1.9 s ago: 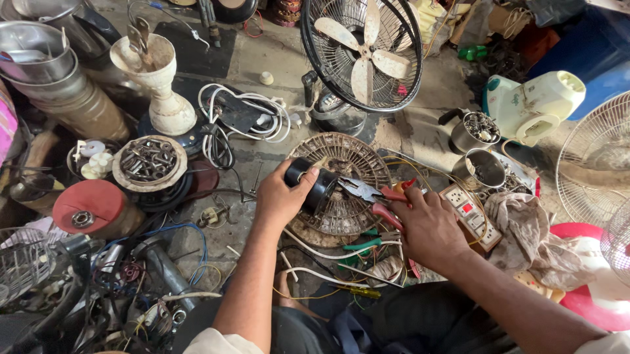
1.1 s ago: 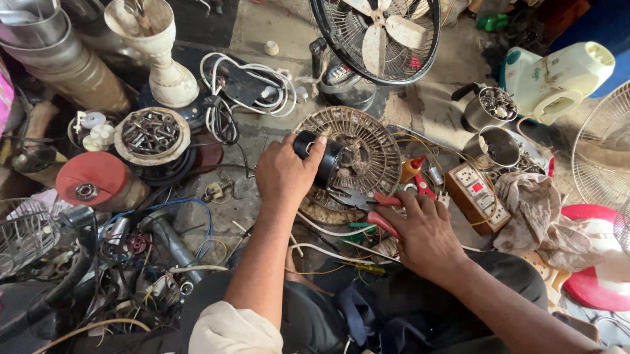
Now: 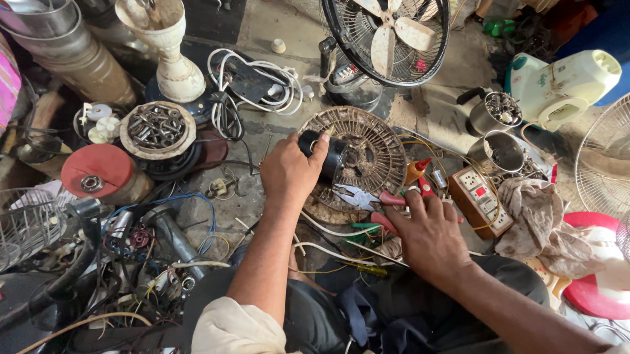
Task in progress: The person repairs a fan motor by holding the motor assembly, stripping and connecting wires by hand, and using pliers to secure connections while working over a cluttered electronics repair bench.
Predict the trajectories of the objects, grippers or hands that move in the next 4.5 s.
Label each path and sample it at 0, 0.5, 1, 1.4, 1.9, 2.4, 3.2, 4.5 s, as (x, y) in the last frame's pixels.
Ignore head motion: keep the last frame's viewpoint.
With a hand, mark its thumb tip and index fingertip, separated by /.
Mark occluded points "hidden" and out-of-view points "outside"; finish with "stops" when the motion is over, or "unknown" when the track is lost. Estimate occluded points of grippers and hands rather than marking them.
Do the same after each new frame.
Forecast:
black fan motor: (324, 156) (323, 159) (325, 158) (324, 157) (323, 157) (322, 157) (301, 135) (289, 165)
red-handled pliers: (378, 205) (378, 204) (380, 210) (378, 208) (378, 207) (378, 202) (393, 188) (389, 189)
white power cable: (340, 234) (340, 234) (340, 234) (340, 234) (340, 234) (340, 234) (340, 234) (304, 229)
left hand: (326, 138)/(299, 144) (323, 138)/(299, 147) (327, 139)/(299, 143) (326, 140)/(297, 141) (323, 137)/(300, 145) (324, 137)/(295, 140) (259, 124)/(279, 127) (286, 148)/(314, 137)
right hand: (403, 234)/(384, 204) (402, 241)/(383, 208) (397, 246)/(374, 214) (400, 242)/(372, 213) (401, 242)/(374, 209) (407, 227)/(397, 211) (393, 218)/(397, 191) (337, 163)/(325, 192)

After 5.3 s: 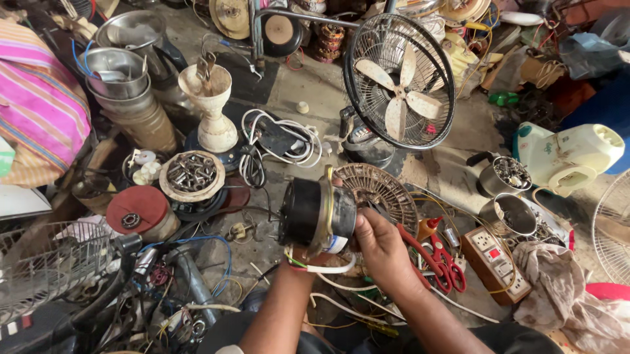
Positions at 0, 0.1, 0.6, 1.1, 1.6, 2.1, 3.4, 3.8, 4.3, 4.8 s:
black fan motor: (318, 214) (312, 210) (306, 210) (309, 211) (309, 205) (312, 200) (331, 210) stops
white power cable: (330, 269) (325, 261) (324, 262) (325, 262) (325, 252) (328, 247) (336, 259) (339, 262) (338, 256) (340, 253)
left hand: (316, 196)/(337, 184) (308, 194)/(333, 182) (307, 196)/(334, 184) (306, 197)/(337, 185) (305, 197)/(328, 194) (322, 195)/(340, 203) (324, 198)/(348, 185) (325, 192)/(343, 182) (347, 219)/(355, 208) (328, 197)/(357, 209)
right hand: (356, 216)/(348, 227) (351, 222)/(347, 221) (377, 197)/(348, 227) (363, 210)/(350, 234) (346, 216)/(348, 207) (373, 198)/(354, 208) (378, 208)/(361, 235) (373, 214)/(358, 233) (366, 221)/(368, 216) (381, 203)/(365, 233)

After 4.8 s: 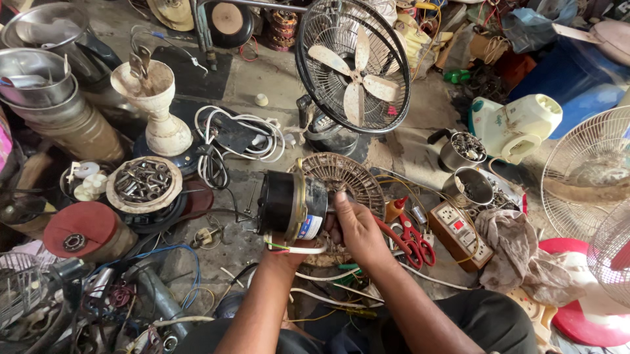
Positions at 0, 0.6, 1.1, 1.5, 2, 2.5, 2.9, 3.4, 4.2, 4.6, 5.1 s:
black fan motor: (293, 206) (291, 203) (292, 204) (302, 206) (300, 206) (293, 205) (300, 202) (307, 197) (311, 188) (363, 218) (363, 246)
white power cable: (306, 251) (306, 248) (307, 250) (317, 252) (316, 248) (310, 246) (314, 278) (317, 275) (332, 282) (293, 245) (334, 287)
left hand: (287, 196)/(318, 204) (326, 215)/(324, 205) (305, 206)/(316, 199) (326, 218)/(327, 204) (298, 200)/(307, 193) (282, 201)/(295, 193) (256, 188)/(283, 180) (271, 181)/(276, 171) (308, 175)/(300, 156) (383, 236)/(367, 191) (348, 237)/(321, 201)
right hand: (342, 195)/(330, 227) (327, 213)/(327, 207) (353, 198)/(334, 213) (339, 201)/(328, 217) (331, 214)/(329, 210) (369, 191)/(348, 192) (348, 217)/(342, 198) (322, 244)/(340, 207) (342, 220)/(344, 192) (383, 221)/(355, 209) (381, 210)/(346, 225)

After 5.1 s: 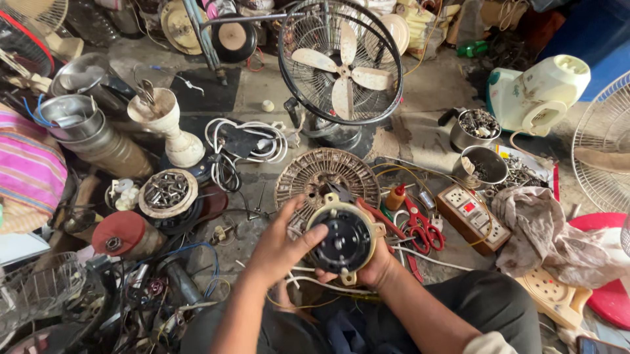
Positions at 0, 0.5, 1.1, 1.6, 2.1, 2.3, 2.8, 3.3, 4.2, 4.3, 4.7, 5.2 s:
black fan motor: (342, 239) (294, 196) (288, 193) (284, 192) (281, 191) (284, 191) (281, 194) (267, 188) (299, 186) (310, 179) (323, 168) (313, 171)
red-handled pliers: (380, 216) (380, 216) (380, 216) (380, 216) (380, 216) (380, 216) (380, 216) (380, 216) (386, 232) (411, 272) (361, 351) (352, 333)
left hand: (321, 232)/(301, 199) (307, 200)/(276, 192) (303, 194)/(266, 189) (303, 194)/(263, 188) (302, 193)/(260, 186) (302, 196)/(257, 183) (302, 199)/(250, 183) (288, 190)/(241, 180) (309, 184)/(282, 186) (325, 172)/(282, 167) (337, 160)/(285, 147) (365, 239)/(358, 235)
right hand: (360, 203)/(322, 220) (347, 199)/(347, 197) (328, 194)/(326, 225) (309, 207)/(317, 208) (312, 210)/(313, 203) (316, 198)/(323, 209) (311, 202)/(319, 213) (300, 205)/(300, 196) (379, 242)/(387, 221) (396, 256)/(399, 236) outside/(364, 327) (367, 343)/(372, 332)

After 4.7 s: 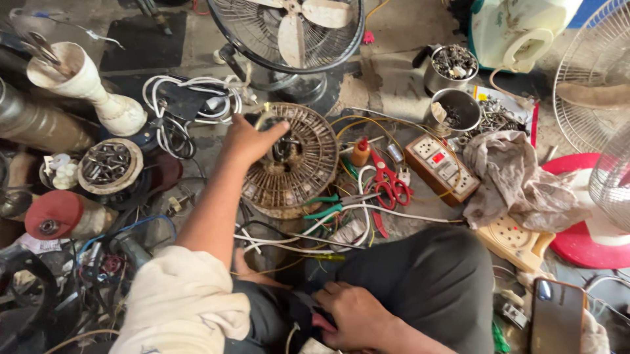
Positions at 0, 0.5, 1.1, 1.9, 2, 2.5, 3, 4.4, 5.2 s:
black fan motor: (275, 136) (259, 141) stops
red-handled pliers: (321, 320) (322, 301) (336, 308) (316, 289) stops
white power cable: (290, 239) (290, 239) (329, 205) (361, 204) (353, 196) (318, 204) (315, 205) (348, 225) (252, 262)
thin yellow wire: (366, 120) (366, 120) (366, 120) (366, 120) (366, 120) (366, 120) (366, 120) (362, 129) (346, 128)
left hand: (287, 126)/(232, 114) (321, 211)/(315, 206) (320, 211)/(314, 201) (316, 228)/(313, 207) (333, 211)/(330, 192) (317, 173)/(319, 172) (311, 172)/(314, 172) (312, 189)/(321, 183) (305, 176)/(308, 166)
right hand: (321, 329)/(317, 300) (319, 316)/(325, 305) (330, 291)/(328, 276) (343, 209)/(336, 206) (335, 209)/(328, 201) (332, 180)/(327, 165) (328, 173)/(325, 173) (388, 165)/(393, 160) (337, 218)/(347, 201)

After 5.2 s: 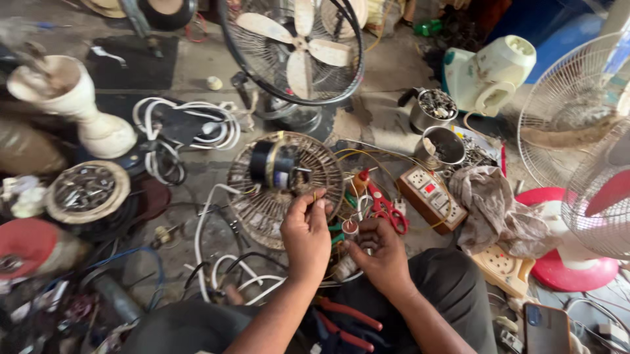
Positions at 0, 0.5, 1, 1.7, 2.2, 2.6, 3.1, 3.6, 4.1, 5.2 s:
white power cable: (261, 293) (270, 289) (255, 289) (253, 287) stops
thin yellow wire: (359, 157) (344, 200) (344, 199) (329, 201) (338, 202) (334, 200) (332, 199) (337, 216) (338, 220) (335, 202)
left hand: (321, 202)/(323, 192) (325, 200)/(330, 193) (325, 190)/(325, 188) (326, 200)/(328, 195) (333, 203)/(331, 196) (331, 204)/(330, 196) (329, 203)/(328, 197) (323, 193)/(312, 186) (319, 197)/(316, 196) (330, 204)/(327, 196)
right hand: (347, 244)/(357, 228) (358, 210)/(354, 197) (353, 203)/(354, 200) (339, 204)/(337, 199) (347, 190)/(345, 188) (351, 208)/(344, 193) (342, 204)/(342, 192) (345, 213)/(346, 209) (351, 218)/(349, 209) (345, 204)/(344, 201)

